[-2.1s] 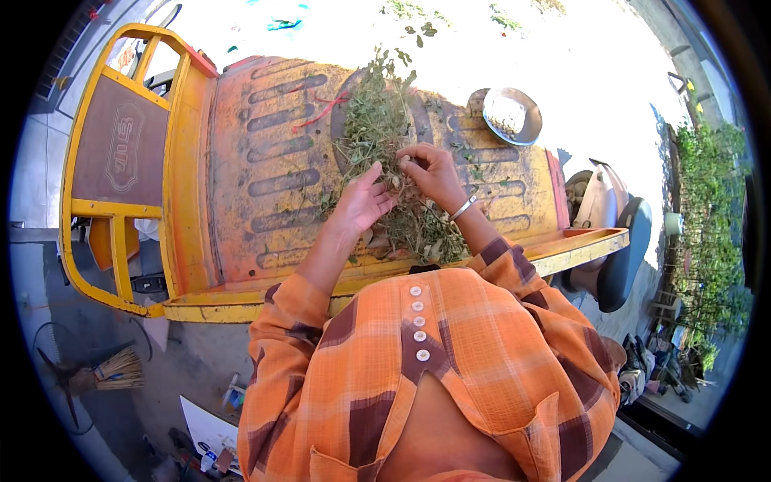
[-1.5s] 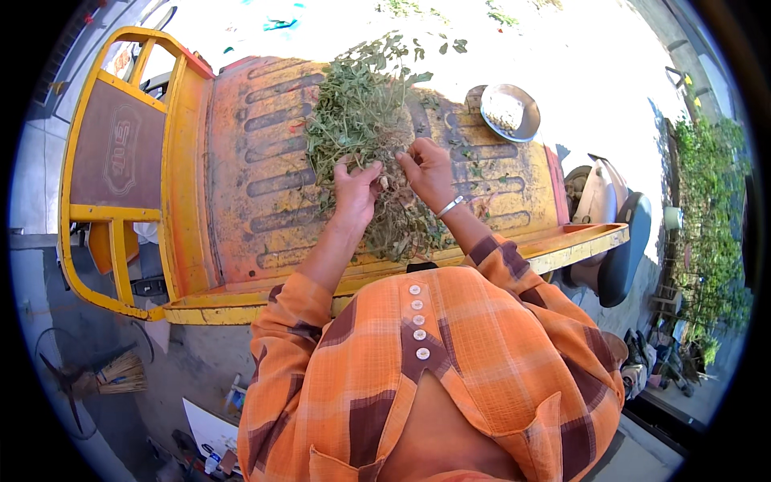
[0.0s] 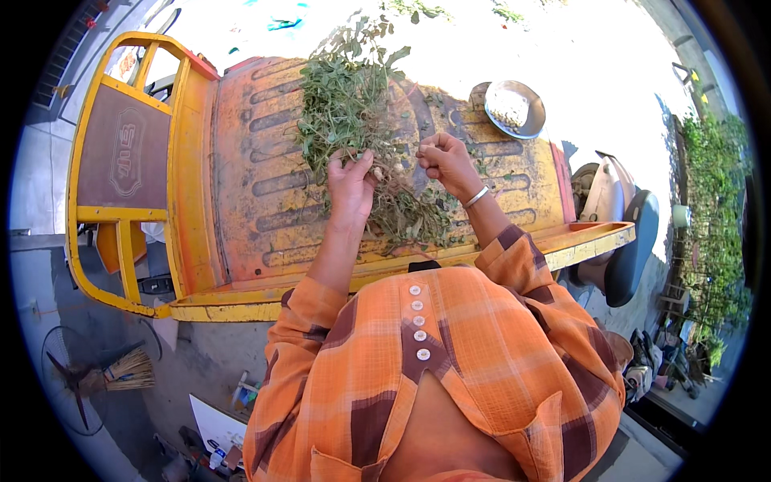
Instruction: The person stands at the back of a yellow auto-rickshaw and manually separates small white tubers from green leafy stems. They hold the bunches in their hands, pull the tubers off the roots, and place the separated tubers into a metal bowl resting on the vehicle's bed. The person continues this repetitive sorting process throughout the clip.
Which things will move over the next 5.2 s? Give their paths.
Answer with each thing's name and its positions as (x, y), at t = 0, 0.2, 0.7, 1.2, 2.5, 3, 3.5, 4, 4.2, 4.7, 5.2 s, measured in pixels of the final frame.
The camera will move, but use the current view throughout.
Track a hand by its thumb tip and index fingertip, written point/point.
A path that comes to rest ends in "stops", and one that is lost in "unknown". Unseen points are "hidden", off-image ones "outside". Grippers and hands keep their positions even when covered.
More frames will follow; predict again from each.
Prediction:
bunch of leafy peanut plants: (361, 133) (378, 120) (377, 126) (363, 137) (343, 133) (343, 125) (355, 135) (356, 131) (366, 136) (371, 145) (373, 148)
left hand: (368, 154)/(353, 147) (376, 156)/(363, 145) (380, 155)/(367, 146) (360, 150)/(350, 147) (378, 159)/(358, 155) (375, 161)/(358, 157) (342, 146)/(337, 147) (353, 148)/(349, 145) (358, 147)/(352, 146) (381, 152)/(364, 151) (374, 154)/(369, 151)
right hand: (420, 143)/(423, 145) (403, 157)/(407, 164) (404, 159)/(416, 162) (437, 136)/(435, 136) (382, 186)/(384, 177) (388, 177)/(383, 178) (483, 143)/(479, 145) (437, 161)/(435, 151) (394, 176)/(398, 155) (410, 161)/(415, 151) (398, 176)/(403, 163)

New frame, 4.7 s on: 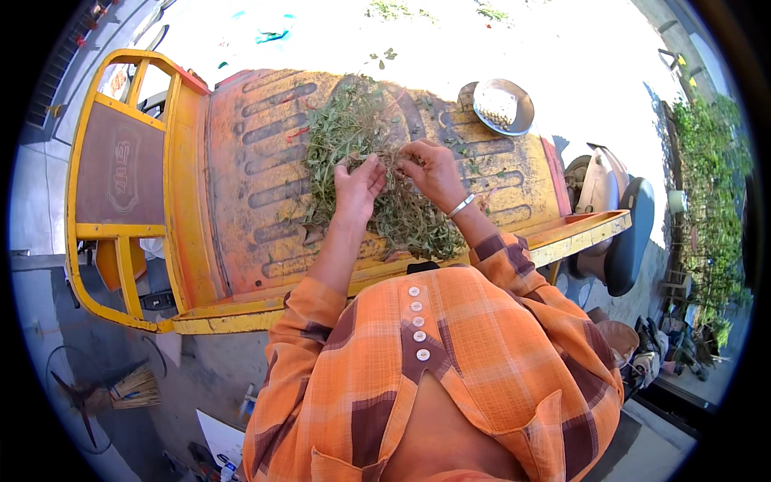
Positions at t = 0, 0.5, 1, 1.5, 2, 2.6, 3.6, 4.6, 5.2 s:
bunch of leafy peanut plants: (364, 151) (365, 153) (360, 150) (353, 148) (358, 148) (349, 144) (358, 130) (365, 133) (370, 129)
left hand: (374, 157)/(358, 156) (367, 159)/(362, 157) (361, 158)/(360, 156) (362, 158)/(352, 158) (365, 158)/(355, 157) (361, 156)/(354, 157) (353, 153)/(352, 145) (359, 157)/(358, 149) (366, 159)/(365, 149)
right hand: (403, 163)/(407, 154) (391, 179)/(396, 166) (392, 177)/(406, 171) (401, 164)/(400, 158) (403, 151)/(407, 155) (388, 171)/(397, 163) (388, 173)/(396, 169) (442, 134)/(447, 136) (401, 162)/(400, 158)

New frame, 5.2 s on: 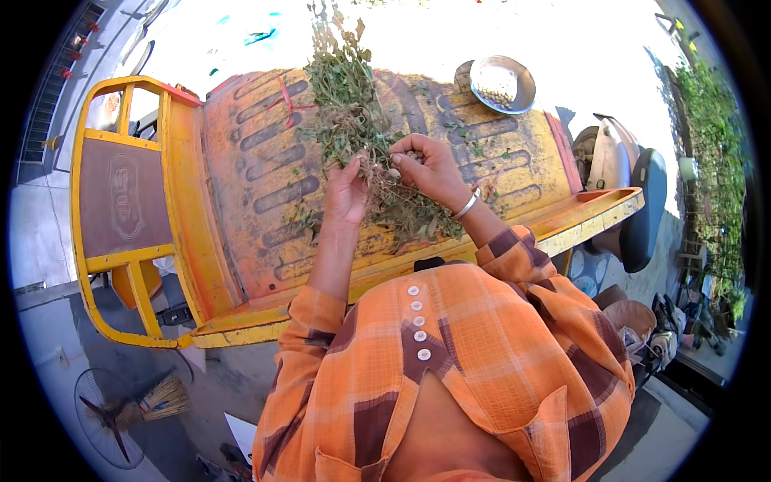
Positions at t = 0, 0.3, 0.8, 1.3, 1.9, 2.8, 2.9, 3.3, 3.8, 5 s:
bunch of leafy peanut plants: (355, 130) (353, 130) (354, 129) (343, 138) (364, 126) (361, 136) (362, 132) (358, 130) (380, 125) (352, 132)
left hand: (355, 162)/(355, 150) (352, 160)/(351, 150) (343, 157)/(342, 152) (286, 162)/(302, 167) (325, 154)/(339, 178) (325, 151)/(337, 170) (328, 150)/(340, 167) (323, 152)/(335, 170) (347, 152)/(354, 159) (309, 156)/(308, 150)
right hand: (391, 162)/(390, 157) (392, 161)/(394, 162) (425, 122)/(418, 123) (525, 79)/(526, 83) (376, 194)/(371, 174) (406, 150)/(407, 148) (387, 165)/(393, 159) (405, 137)/(415, 138) (447, 109)/(453, 117) (428, 119)/(434, 121)

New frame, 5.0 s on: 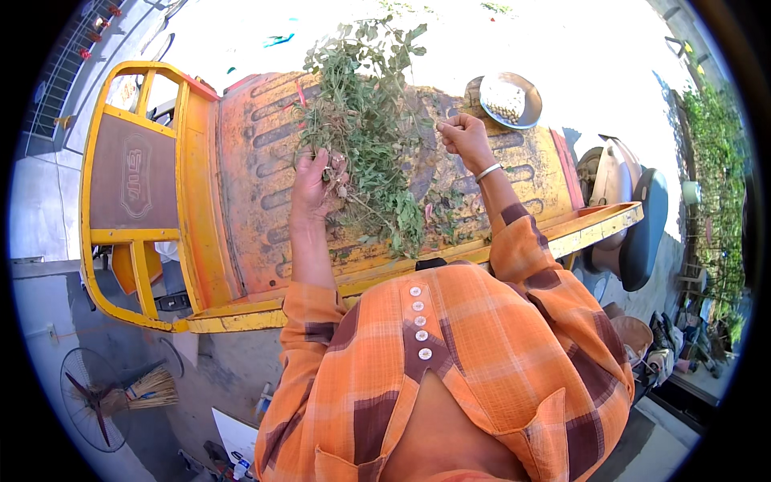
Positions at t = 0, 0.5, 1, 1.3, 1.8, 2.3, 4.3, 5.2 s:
bunch of leafy peanut plants: (367, 130) (380, 122) (356, 116) (357, 118) (397, 136) (393, 170) (369, 113) (346, 116)
left hand: (325, 149)/(324, 144) (336, 158)/(337, 148) (307, 159)/(312, 155) (305, 163)/(313, 154) (347, 169)/(343, 168) (367, 152)/(381, 174) (375, 160)/(384, 136) (374, 158)/(371, 133)
right hand: (439, 125)/(444, 128) (473, 112)/(477, 118) (415, 156)/(409, 153) (401, 176)/(385, 165) (449, 121)/(443, 130) (397, 171)/(407, 181) (396, 163)/(397, 163) (400, 152)/(396, 153)

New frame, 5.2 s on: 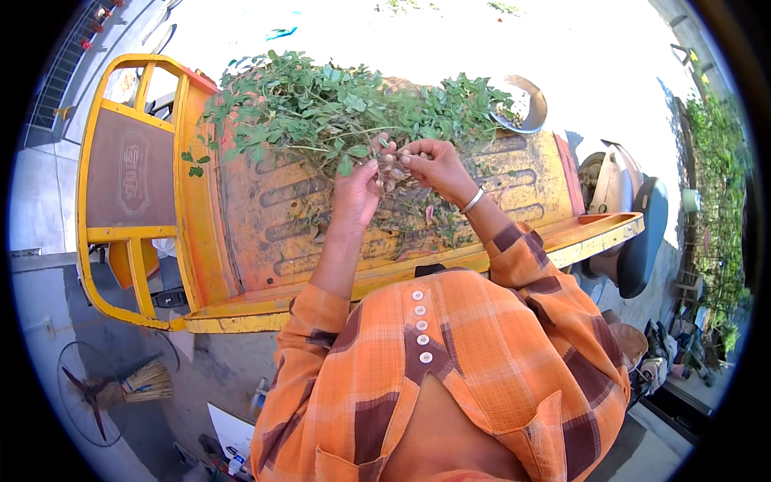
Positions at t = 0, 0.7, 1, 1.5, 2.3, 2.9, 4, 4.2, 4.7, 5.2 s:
bunch of leafy peanut plants: (349, 118) (341, 119) (339, 123) (348, 124) (353, 123) (359, 139) (366, 137) (357, 141) (346, 163) (354, 165)
left hand: (377, 162)/(375, 137) (378, 164)/(375, 147) (379, 162)/(376, 148) (399, 173)/(390, 159) (377, 163)/(373, 152) (392, 168)/(391, 161) (373, 159)/(381, 162) (367, 158)/(378, 162) (364, 164)/(368, 169) (371, 169)/(377, 174)
right hand: (404, 157)/(400, 157) (443, 125)/(448, 132) (408, 153)/(405, 148) (406, 165)/(406, 165) (425, 148)/(416, 145) (403, 166)/(403, 152) (416, 150)/(409, 156) (390, 180)/(398, 181) (425, 143)/(430, 143) (384, 185)/(389, 179)

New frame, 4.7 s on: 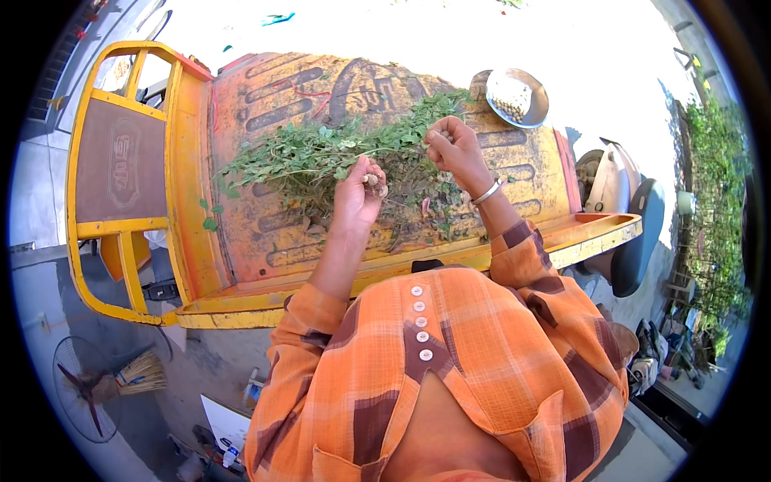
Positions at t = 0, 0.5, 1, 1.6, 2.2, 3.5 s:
bunch of leafy peanut plants: (343, 154) (352, 157) (373, 137) (353, 137) (350, 131) (247, 138)
left hand: (362, 156)/(367, 161) (369, 161)/(376, 167) (358, 153)/(368, 160) (354, 150)/(362, 158) (307, 148)/(321, 152) (255, 164)/(263, 163)
right hand: (428, 137)/(432, 136) (383, 179)/(389, 173) (415, 147)/(410, 161) (377, 203)/(385, 202) (498, 129)/(496, 144) (520, 110)/(519, 116)

